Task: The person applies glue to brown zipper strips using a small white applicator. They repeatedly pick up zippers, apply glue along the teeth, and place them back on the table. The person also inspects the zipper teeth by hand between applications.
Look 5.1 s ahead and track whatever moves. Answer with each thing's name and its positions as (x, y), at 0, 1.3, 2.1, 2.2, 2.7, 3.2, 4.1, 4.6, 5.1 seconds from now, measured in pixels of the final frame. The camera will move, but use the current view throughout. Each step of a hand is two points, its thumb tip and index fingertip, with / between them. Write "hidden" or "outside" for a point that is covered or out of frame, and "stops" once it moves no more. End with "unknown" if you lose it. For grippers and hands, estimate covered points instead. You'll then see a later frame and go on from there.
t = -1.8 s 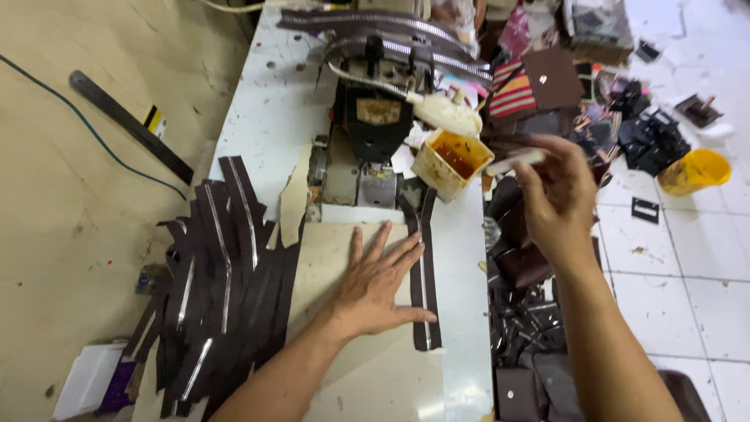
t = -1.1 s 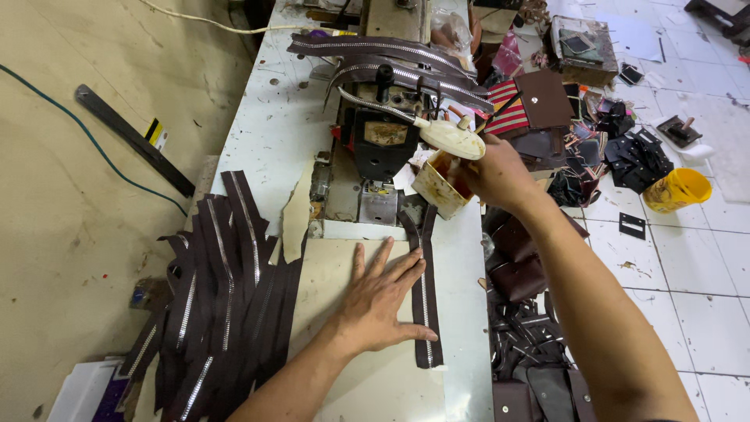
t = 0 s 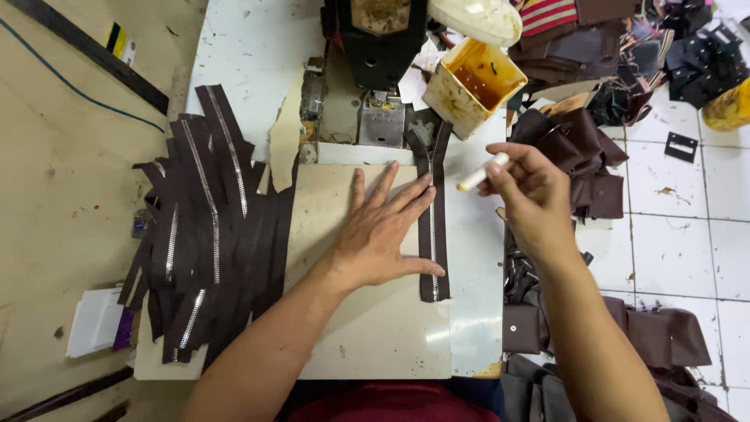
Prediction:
small white glue applicator: (482, 173) (463, 166) (459, 195) (459, 200) (463, 169) (458, 185) (454, 209) (552, 100) (532, 86)
right hand: (491, 165)/(492, 147) (469, 160)/(472, 146) (460, 192)/(463, 174) (460, 197)/(461, 178) (466, 164)/(472, 146) (456, 180)/(461, 162) (454, 210)/(455, 193) (560, 93)/(567, 80) (466, 74)/(462, 61)

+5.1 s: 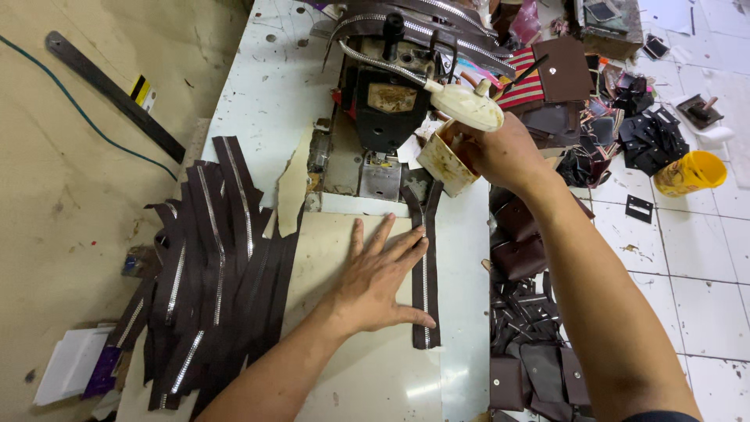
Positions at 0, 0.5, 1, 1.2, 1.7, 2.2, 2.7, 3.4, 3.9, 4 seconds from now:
small white glue applicator: (514, 159) (500, 148) (474, 276) (462, 266) (508, 188) (503, 171) (499, 155) (456, 260) (453, 261) (453, 272)
right hand: (457, 142)/(453, 132) (508, 143)/(500, 129) (478, 275)/(479, 253) (468, 262)/(467, 245) (514, 183)/(520, 164) (468, 141)/(470, 113) (508, 156)/(498, 140) (461, 256)/(460, 240) (455, 256)/(458, 241) (454, 268)/(454, 252)

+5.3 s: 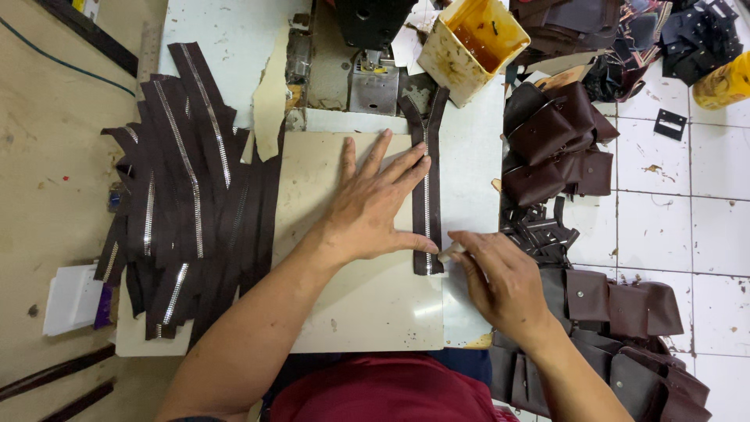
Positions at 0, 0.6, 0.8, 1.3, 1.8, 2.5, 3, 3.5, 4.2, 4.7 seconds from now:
small white glue applicator: (450, 250) (465, 273) (543, 228) (502, 203) (515, 198) (523, 199) (522, 203) (528, 205) (480, 236) (448, 238)
brown zipper strip with silver teeth: (427, 188) (427, 188) (427, 188) (427, 188) (411, 197) (404, 244) (399, 237) (446, 394) (431, 221) (426, 223)
left hand: (439, 256)/(424, 161) (437, 255)/(428, 159) (435, 252)/(426, 146) (422, 199)/(405, 158) (409, 195)/(398, 189) (336, 324)/(337, 300) (356, 255)/(358, 253) (438, 355)/(436, 361) (437, 134)/(434, 122) (433, 150)/(427, 133)
right hand: (451, 254)/(448, 236) (476, 286)/(464, 258) (555, 235)/(569, 217) (521, 207)/(522, 198) (536, 206)/(534, 195) (546, 207)/(541, 204) (546, 212)/(539, 206) (544, 211)/(541, 211) (498, 241)/(495, 231) (460, 240)/(457, 232)

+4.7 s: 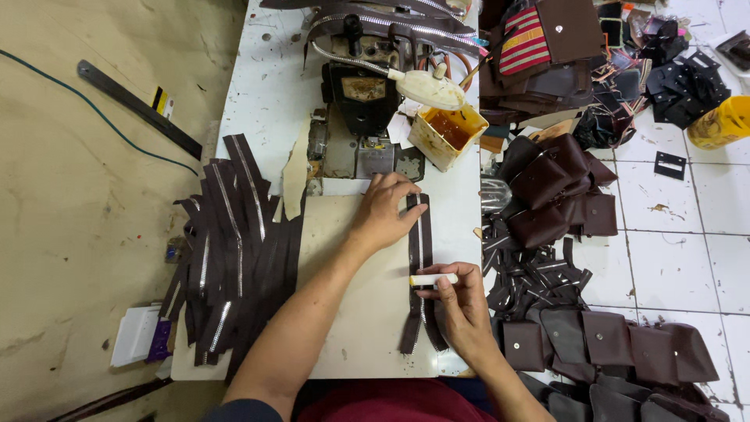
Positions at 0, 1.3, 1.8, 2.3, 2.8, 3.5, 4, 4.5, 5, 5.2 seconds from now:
small white glue applicator: (434, 279) hidden (484, 169) (451, 193) (446, 187) (442, 189) (444, 201) (447, 215) (446, 217) (445, 226)
right hand: (443, 280)/(441, 274) (459, 124)/(468, 120) (489, 160)/(478, 156) (456, 189)/(459, 181) (452, 180)/(454, 175) (447, 185)/(449, 176) (447, 197)/(449, 188) (449, 212)/(452, 201) (449, 214)/(453, 204) (449, 224)/(450, 214)

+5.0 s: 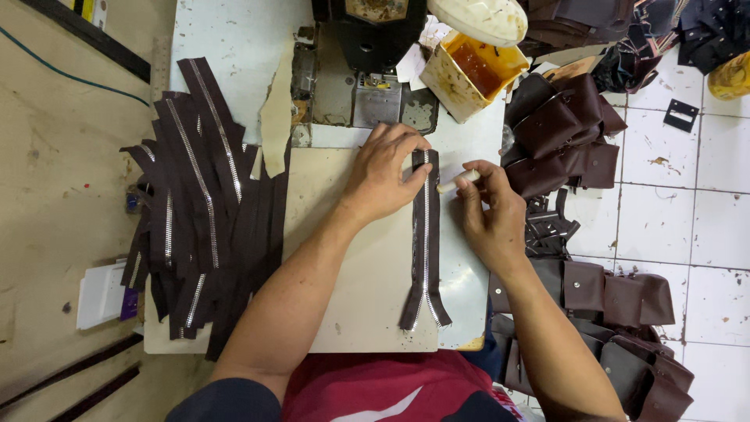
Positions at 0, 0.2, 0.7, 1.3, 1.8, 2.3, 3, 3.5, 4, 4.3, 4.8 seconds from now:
small white glue applicator: (458, 182) (456, 194) (466, 201) (457, 205) (459, 235) (478, 163) (509, 48) (493, 207) (460, 200) (457, 215) (463, 241)
right hand: (462, 179)/(468, 167) (461, 192)/(464, 179) (471, 200)/(473, 186) (463, 205)/(466, 192) (462, 236)/(461, 225) (513, 41)/(510, 12) (522, 45)/(515, 21) (498, 208)/(498, 187) (465, 194)/(467, 182) (459, 213)/(461, 199) (462, 240)/(464, 227)

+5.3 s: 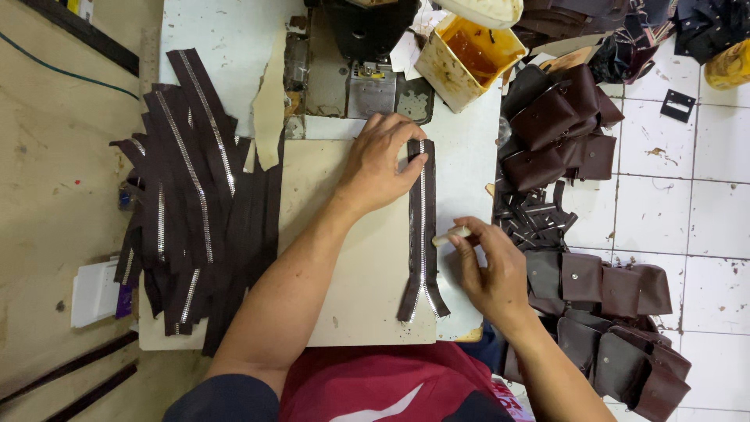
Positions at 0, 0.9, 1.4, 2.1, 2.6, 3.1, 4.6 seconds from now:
small white glue applicator: (451, 236) (439, 274) (558, 242) (498, 200) (481, 194) (482, 193) (481, 199)
brown zipper strip with silver teeth: (422, 230) (422, 230) (422, 230) (503, 96) outside outside outside
brown zipper strip with silver teeth: outside outside outside outside outside outside (266, 8)
left hand: (421, 162)/(421, 141) (423, 156)/(419, 142) (419, 152)/(417, 136) (525, 83)/outside unknown
right hand: (454, 235)/(455, 223) (442, 274)/(440, 265) (577, 246)/(585, 235) (514, 208)/(510, 202) (497, 194)/(498, 193) (497, 195)/(497, 192) (499, 205)/(501, 198)

